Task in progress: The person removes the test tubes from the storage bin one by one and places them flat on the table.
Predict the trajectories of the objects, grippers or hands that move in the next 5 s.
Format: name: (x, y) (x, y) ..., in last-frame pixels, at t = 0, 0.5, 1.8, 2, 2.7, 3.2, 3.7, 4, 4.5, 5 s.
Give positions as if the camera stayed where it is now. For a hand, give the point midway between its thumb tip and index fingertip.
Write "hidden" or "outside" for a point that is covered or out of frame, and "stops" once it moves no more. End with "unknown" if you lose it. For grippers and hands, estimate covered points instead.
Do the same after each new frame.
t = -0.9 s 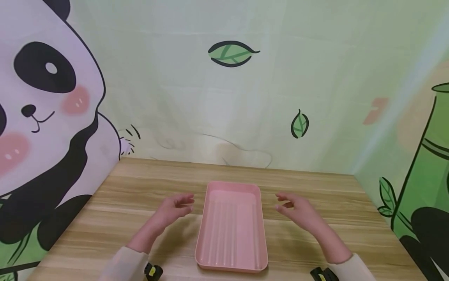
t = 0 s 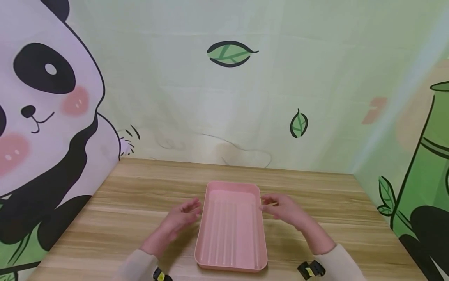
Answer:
clear glass test tube: (255, 234) (255, 234) (255, 234) (255, 234) (255, 234) (249, 234) (244, 234) (241, 234) stops
right hand: (254, 198) (252, 198) (248, 205) (246, 205) (246, 211) (240, 216) (235, 217) stops

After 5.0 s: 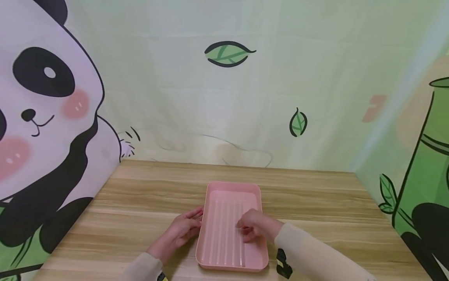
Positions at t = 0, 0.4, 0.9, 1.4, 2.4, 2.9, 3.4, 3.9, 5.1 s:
clear glass test tube: (241, 234) (241, 234) (241, 229) (241, 220) (248, 207) (264, 210) (276, 215) (282, 220) (283, 225)
right hand: (235, 220) (235, 215) (235, 208) (235, 201) (242, 188) (254, 190) (266, 193) (270, 198) (273, 206)

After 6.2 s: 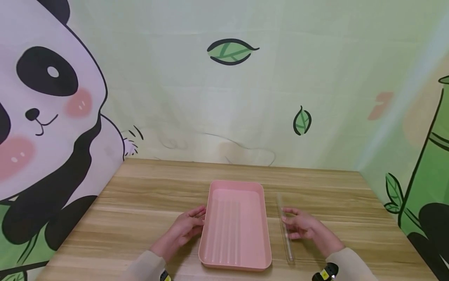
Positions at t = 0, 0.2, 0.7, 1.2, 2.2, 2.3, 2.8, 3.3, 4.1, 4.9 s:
right hand: (275, 209) (275, 209) (274, 211) (273, 210) (272, 211) (272, 211) (274, 207) (277, 208) (278, 197) (271, 192)

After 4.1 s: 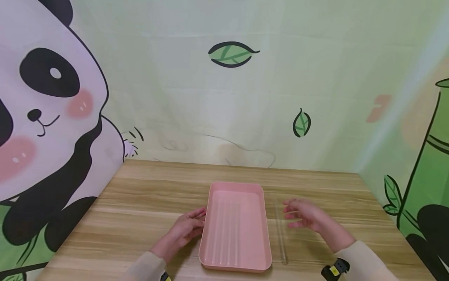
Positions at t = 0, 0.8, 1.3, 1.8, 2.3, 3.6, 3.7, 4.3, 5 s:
right hand: (278, 198) (271, 193) (262, 195) (251, 196) (243, 198) (236, 206) (236, 207) (233, 214) (233, 216)

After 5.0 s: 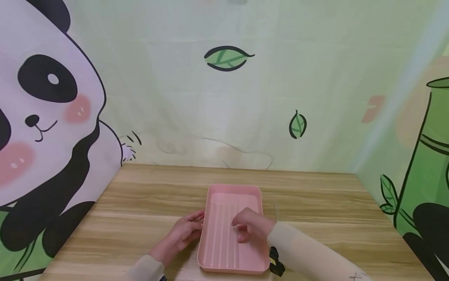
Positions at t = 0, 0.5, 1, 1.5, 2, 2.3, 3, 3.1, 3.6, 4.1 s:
clear glass test tube: (235, 236) (235, 236) (235, 236) (236, 236) (238, 235) (238, 233) (237, 230) (238, 229) (245, 227) (251, 225)
right hand: (231, 218) (231, 218) (232, 217) (234, 217) (234, 215) (234, 214) (234, 207) (234, 206) (238, 203) (242, 200)

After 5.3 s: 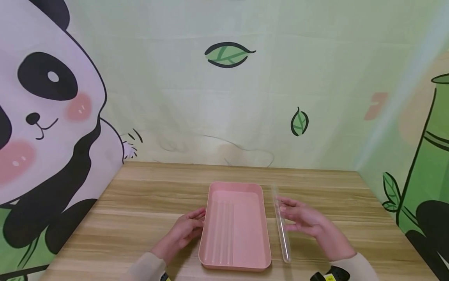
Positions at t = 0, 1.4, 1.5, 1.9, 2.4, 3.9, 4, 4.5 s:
clear glass test tube: (281, 223) (291, 226) (291, 227) (290, 228) (289, 230) (282, 229) stops
right hand: (268, 199) (283, 205) (283, 205) (281, 206) (280, 206) (274, 207) stops

